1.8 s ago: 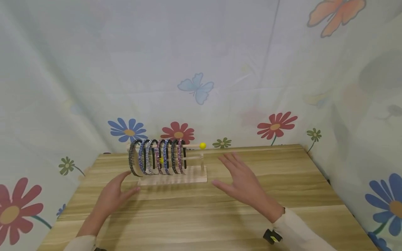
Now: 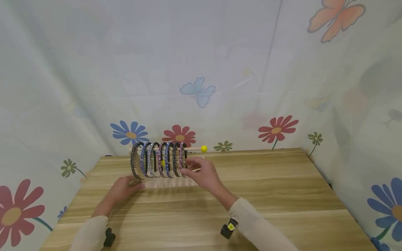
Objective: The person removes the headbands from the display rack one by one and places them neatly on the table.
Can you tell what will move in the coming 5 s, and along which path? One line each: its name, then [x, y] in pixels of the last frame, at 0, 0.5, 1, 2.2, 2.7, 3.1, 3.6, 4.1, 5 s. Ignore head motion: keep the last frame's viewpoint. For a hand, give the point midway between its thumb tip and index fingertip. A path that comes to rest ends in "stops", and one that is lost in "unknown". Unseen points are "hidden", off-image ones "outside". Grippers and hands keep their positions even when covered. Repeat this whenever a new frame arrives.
pink beaded headband: [183, 159] [183, 159] [183, 159] [189, 148] [193, 144] [199, 140] [212, 138] [237, 139] [280, 145]
right hand: [179, 165] [178, 165] [178, 165] [188, 156] [190, 152] [195, 147] [206, 144] [227, 143] [262, 142]

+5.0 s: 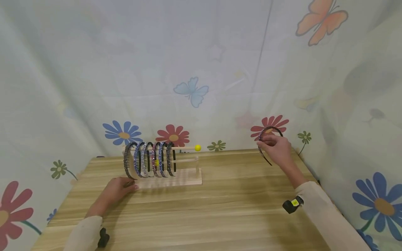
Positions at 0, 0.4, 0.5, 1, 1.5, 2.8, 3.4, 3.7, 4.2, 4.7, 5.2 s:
pink beaded headband: [271, 144] [282, 150] [284, 152] [289, 162] [292, 169] [290, 173] stops
right hand: [254, 141] [264, 146] [265, 147] [270, 154] [272, 162] [271, 165] [262, 154] [246, 151] [220, 152] [192, 160] [175, 166]

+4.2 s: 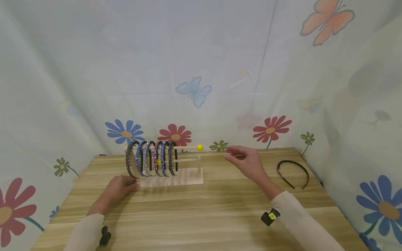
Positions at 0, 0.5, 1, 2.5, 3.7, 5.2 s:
dark gray beaded headband: [173, 158] [173, 158] [173, 158] [173, 155] [184, 143] [220, 138]
right hand: [222, 152] [194, 160] [177, 165] [171, 162] [180, 150] [210, 140]

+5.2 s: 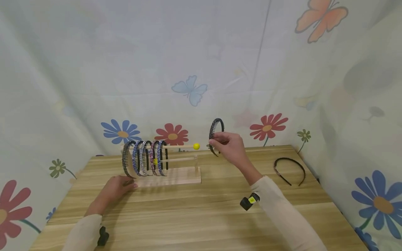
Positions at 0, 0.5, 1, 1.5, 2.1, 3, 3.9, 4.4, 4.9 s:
dark gray beaded headband: [217, 137] [236, 143] [249, 154] [255, 164] [257, 167] stops
right hand: [206, 139] [223, 141] [232, 149] [236, 157] [239, 160] [239, 162] [235, 156] [220, 152] [202, 152]

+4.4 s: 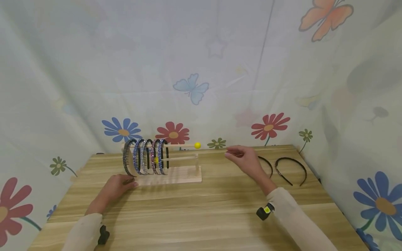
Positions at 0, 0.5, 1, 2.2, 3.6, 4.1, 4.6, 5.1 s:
blue beaded headband: [163, 156] [163, 156] [163, 156] [163, 157] [173, 143] [182, 136] [193, 135] [201, 136]
right hand: [221, 152] [203, 151] [182, 160] [157, 163] [169, 150] [178, 142] [187, 139] [193, 139]

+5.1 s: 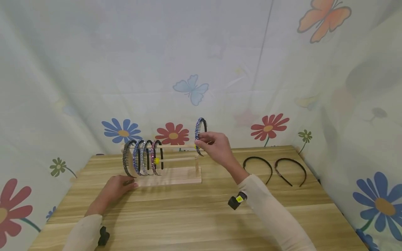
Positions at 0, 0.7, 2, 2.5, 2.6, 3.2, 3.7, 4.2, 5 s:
blue beaded headband: [201, 137] [216, 148] [226, 167] [226, 168] stops
right hand: [193, 139] [203, 144] [207, 161] [208, 161] [208, 161] [207, 162] [209, 161] [207, 160] [182, 160]

